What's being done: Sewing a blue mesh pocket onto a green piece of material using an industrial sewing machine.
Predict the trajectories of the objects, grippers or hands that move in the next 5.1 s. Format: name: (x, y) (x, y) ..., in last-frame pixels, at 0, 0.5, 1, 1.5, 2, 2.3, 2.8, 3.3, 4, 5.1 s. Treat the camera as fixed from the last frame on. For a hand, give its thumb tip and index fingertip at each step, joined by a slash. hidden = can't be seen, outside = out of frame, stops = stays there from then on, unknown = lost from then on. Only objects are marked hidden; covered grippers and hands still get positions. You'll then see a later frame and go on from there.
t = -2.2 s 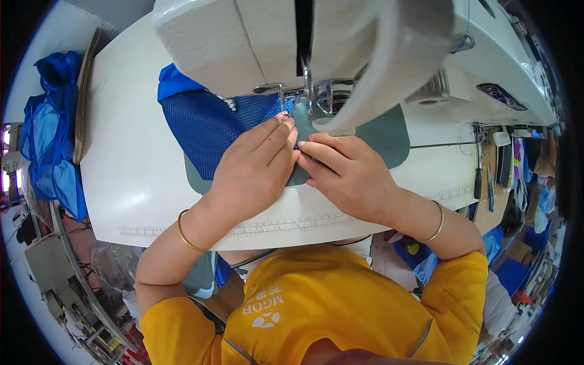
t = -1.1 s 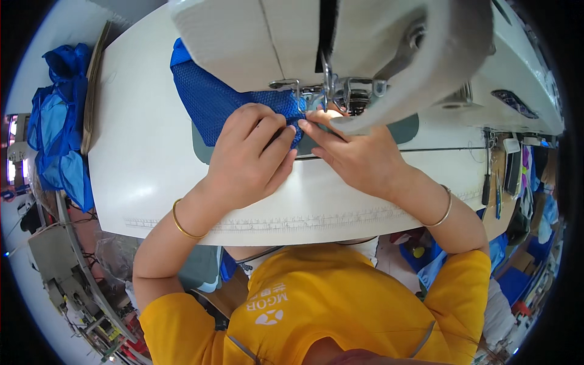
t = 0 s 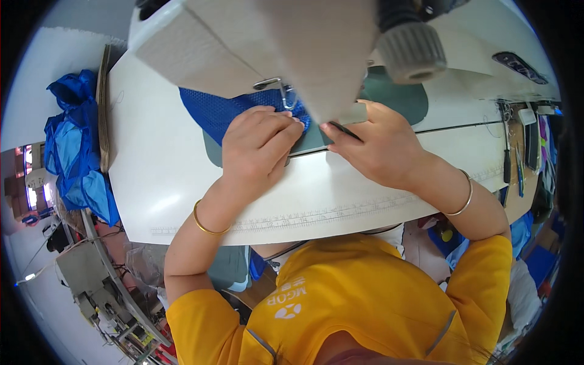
blue mesh pocket: (217, 111) (220, 90) (219, 98) (221, 100) (216, 86) (210, 93) (206, 104) (214, 113) (209, 91) (218, 76)
green fabric panel: (312, 137) (312, 135) (320, 130) (321, 132) (217, 140) (213, 140) (215, 141) (218, 144) (218, 141) (217, 131)
left hand: (292, 132)/(297, 125) (295, 128)/(295, 121) (302, 143)/(307, 135) (301, 145)/(306, 131) (298, 131)/(303, 119) (296, 126)/(299, 113) (297, 124)/(300, 111) (296, 121)/(301, 109) (300, 123)/(300, 110) (298, 114)/(297, 107)
right hand: (337, 145)/(330, 131) (339, 143)/(334, 129) (339, 146)/(329, 124) (339, 147)/(329, 127) (340, 132)/(331, 113) (335, 130)/(338, 120) (337, 130)/(338, 119) (336, 129)/(335, 114) (337, 126)/(337, 114) (340, 120)/(324, 95)

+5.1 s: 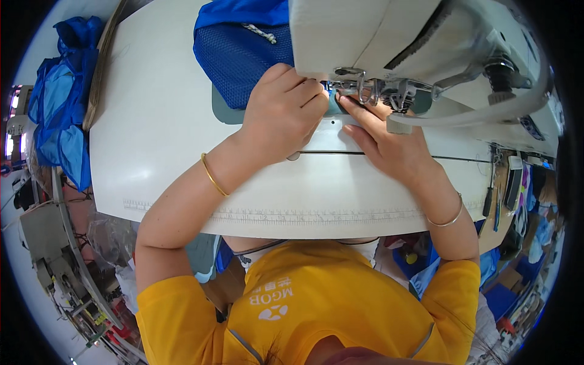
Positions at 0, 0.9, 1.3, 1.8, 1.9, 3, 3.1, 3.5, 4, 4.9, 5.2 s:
blue mesh pocket: (245, 53) (267, 137) (279, 159) (276, 157) (276, 157) (273, 169) (276, 173) (278, 180) (281, 175) (277, 162) (281, 126)
green fabric panel: (226, 109) (222, 67) (218, 67) (221, 63) (222, 62) (211, 74) (214, 69) (219, 71) (222, 76) (219, 80) (223, 81)
left hand: (315, 113)/(318, 105) (280, 223)/(275, 199) (302, 112)/(298, 95) (302, 112)/(297, 88) (304, 110)/(301, 86) (297, 109)/(314, 99) (302, 118)/(320, 104) (314, 135)/(322, 108) (314, 134)/(319, 107) (317, 167)/(324, 123) (299, 194)/(316, 183)
right hand: (351, 128)/(342, 101) (365, 113)/(369, 99) (342, 117)/(352, 116) (334, 114)/(340, 125) (335, 110)/(339, 125) (317, 120)/(321, 128) (316, 120)/(320, 128) (323, 126)/(327, 141) (350, 133)/(345, 121) (345, 124)/(338, 102) (351, 126)/(344, 101)

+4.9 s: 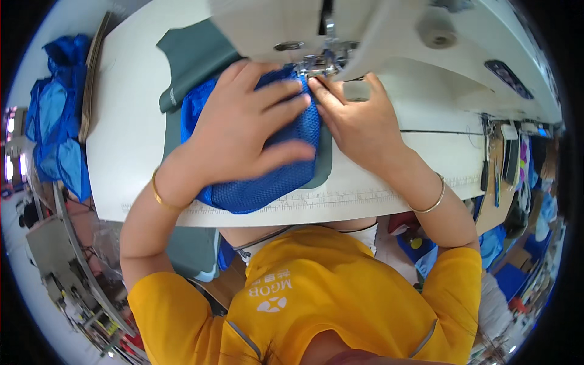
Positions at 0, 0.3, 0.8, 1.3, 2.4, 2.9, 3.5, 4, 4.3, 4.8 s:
blue mesh pocket: (260, 151) (259, 115) (259, 112) (255, 104) (246, 110) (248, 110) (260, 103) (251, 124) stops
green fabric panel: (196, 78) (199, 77) (199, 74) (203, 73) (195, 75) (195, 75) (288, 143) (309, 132) (306, 137) (215, 72)
left hand: (298, 150)/(301, 106) (284, 180)/(299, 166) (263, 161)/(266, 146) (272, 154)/(286, 131) (266, 172)/(267, 151) (263, 165)/(266, 153) (248, 152)/(255, 146) (280, 199)/(290, 182) (276, 194)/(284, 180) (276, 189)/(286, 175)
right hand: (325, 107)/(316, 86) (331, 108)/(321, 85) (320, 136)/(307, 122) (306, 134)/(296, 114) (287, 161)/(281, 141) (288, 163)/(282, 138) (313, 206)/(306, 183) (312, 211)/(308, 182) (312, 212)/(309, 186) (314, 210)/(313, 190)

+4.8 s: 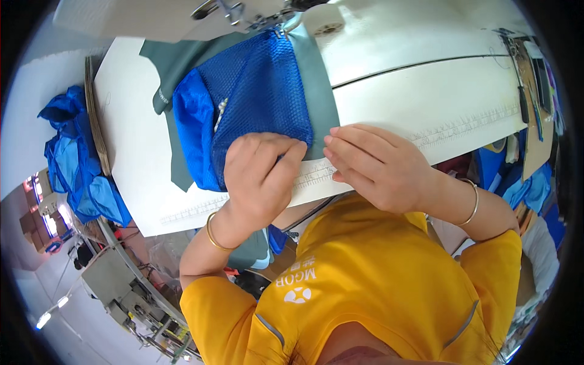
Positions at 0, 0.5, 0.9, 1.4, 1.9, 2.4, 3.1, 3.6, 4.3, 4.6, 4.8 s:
blue mesh pocket: (245, 105) (245, 110) (246, 106) (236, 105) (239, 107) (233, 103) (227, 93) (216, 82) (223, 84) (211, 92) (204, 101)
green fabric panel: (187, 68) (182, 71) (176, 69) (173, 66) (172, 64) (171, 60) (164, 58) (160, 52) (158, 101) (162, 111) (167, 122)
left hand: (295, 164)/(300, 146) (308, 168)/(311, 149) (309, 168)/(311, 149) (298, 107)/(306, 79) (307, 107)/(306, 74) (303, 92)/(299, 61) (298, 92)/(291, 59) (291, 72)/(276, 50) (290, 104)/(291, 79) (282, 100)/(288, 77) (278, 91)/(285, 73)
right hand: (343, 177)/(335, 155) (345, 174)/(337, 152) (343, 174)/(329, 150) (333, 171)/(320, 136) (334, 172)/(321, 137) (335, 158)/(321, 120) (336, 142)/(317, 106) (334, 116)/(311, 84) (331, 100)/(316, 74) (334, 104)/(326, 84) (330, 107)/(323, 84)

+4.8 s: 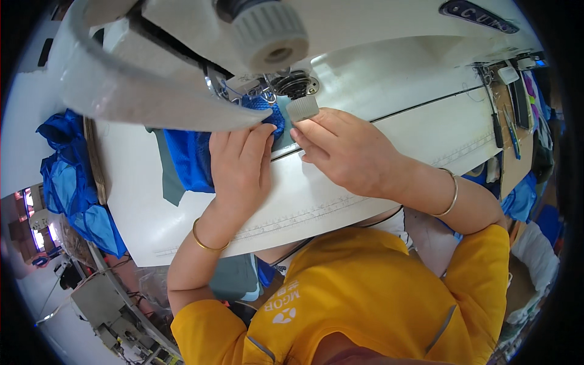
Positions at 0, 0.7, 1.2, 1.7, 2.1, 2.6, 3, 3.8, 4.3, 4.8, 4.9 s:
blue mesh pocket: (201, 151) (204, 155) (210, 141) (204, 125) (198, 118) (196, 115) (194, 108) (204, 112) (260, 152) (286, 169) (286, 170)
green fabric panel: (168, 169) (168, 175) (161, 151) (156, 130) (155, 131) (156, 134) (157, 135) (144, 85) (169, 159) (229, 228) (227, 228)
left hand: (266, 142)/(272, 128) (273, 151)/(281, 130) (281, 147)/(280, 135) (273, 132)/(272, 121) (266, 122)/(265, 106) (269, 126)/(265, 110) (268, 120)/(265, 106) (152, 115)/(150, 98) (237, 201)/(227, 187) (276, 122)/(248, 117) (276, 118)/(250, 115)
right hand: (311, 157)/(305, 137) (312, 157)/(306, 137) (318, 158)/(304, 134) (309, 137)/(310, 125) (303, 127)/(298, 114) (303, 124)/(294, 107) (300, 121)/(297, 101) (301, 127)/(298, 104) (311, 102)/(313, 96) (299, 110)/(312, 101) (295, 110)/(307, 96)

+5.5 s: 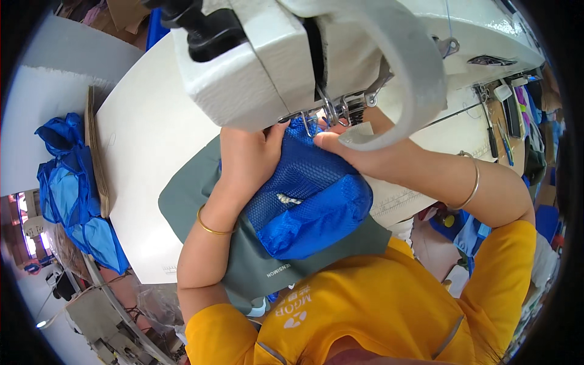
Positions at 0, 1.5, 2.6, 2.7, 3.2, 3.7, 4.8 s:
blue mesh pocket: (306, 192) (303, 195) (304, 192) (304, 192) (287, 189) (242, 172) (275, 188)
green fabric panel: (251, 251) (250, 255) (254, 252) (253, 252) (295, 250) (276, 240) (327, 234)
left hand: (286, 127)/(275, 120) (280, 134)/(289, 123) (291, 150)/(304, 141) (290, 149)/(301, 141) (272, 139)/(276, 131) (238, 122)/(243, 112) (260, 141)/(263, 131)
right hand: (317, 142)/(331, 131) (301, 140)/(308, 146) (319, 121)/(319, 105) (318, 123)/(318, 109) (329, 142)/(326, 124) (286, 202)/(288, 161) (340, 173)/(332, 148)

